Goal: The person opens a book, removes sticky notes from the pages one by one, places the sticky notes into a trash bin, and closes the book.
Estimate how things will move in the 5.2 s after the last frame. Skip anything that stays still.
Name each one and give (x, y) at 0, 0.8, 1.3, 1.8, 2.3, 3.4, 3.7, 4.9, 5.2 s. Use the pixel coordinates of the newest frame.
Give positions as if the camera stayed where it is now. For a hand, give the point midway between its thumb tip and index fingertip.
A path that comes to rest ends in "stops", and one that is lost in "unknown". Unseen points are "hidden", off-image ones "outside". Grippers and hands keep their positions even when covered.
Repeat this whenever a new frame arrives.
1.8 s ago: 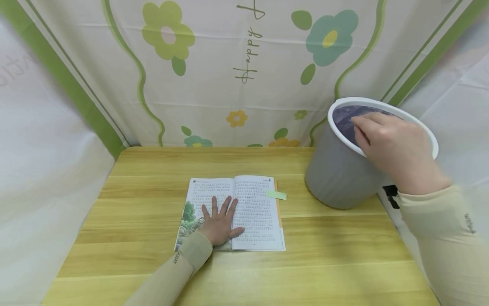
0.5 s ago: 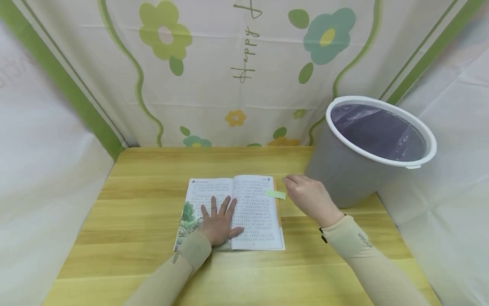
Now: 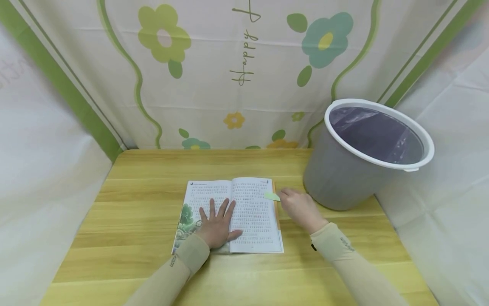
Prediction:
light green sticky note: (274, 196) (273, 197) (272, 197) (271, 198) (270, 198) (272, 197) (277, 195) (306, 178) (317, 171)
right hand: (282, 198) (280, 202) (278, 201) (278, 202) (278, 202) (279, 199) (282, 197) (318, 182) (331, 172)

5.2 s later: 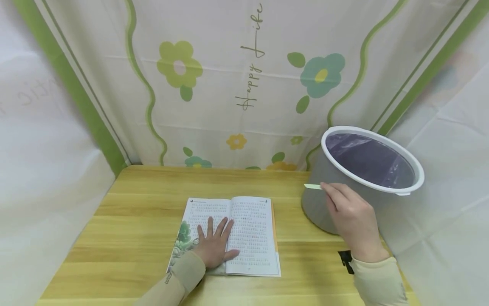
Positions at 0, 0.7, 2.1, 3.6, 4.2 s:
light green sticky note: (313, 187) (359, 149) (357, 153) hidden hidden
right hand: (326, 189) (379, 152) (369, 156) (287, 225) (271, 236)

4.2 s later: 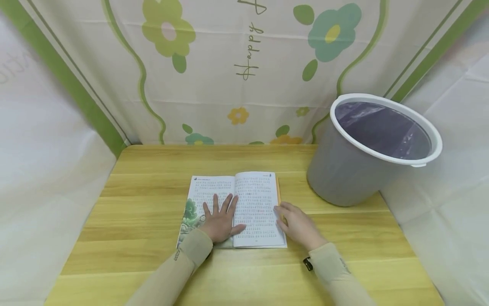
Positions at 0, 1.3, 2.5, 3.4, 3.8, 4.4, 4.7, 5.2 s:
paperback book with illustrated cover: (233, 210) (238, 208) (215, 207) (213, 211) stops
left hand: (241, 211) (241, 210) (174, 187) (197, 203) stops
right hand: (277, 215) (280, 201) (226, 205) (215, 232) (224, 222) (240, 219) (237, 220) (235, 221)

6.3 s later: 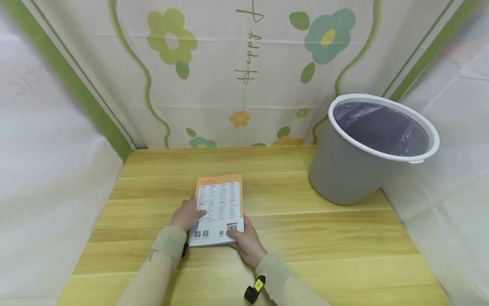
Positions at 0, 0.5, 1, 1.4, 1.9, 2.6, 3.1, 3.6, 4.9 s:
paperback book with illustrated cover: (218, 209) (230, 199) (267, 184) (283, 177) (274, 189) (260, 200) (262, 206) (260, 208) (257, 210)
left hand: (197, 204) (200, 202) (200, 203) (214, 196) (248, 181) (240, 194) (240, 199) (238, 201) (234, 203)
right hand: (232, 224) (242, 214) (281, 194) (289, 201) (271, 211) (257, 224) (282, 199) (280, 203) (277, 205)

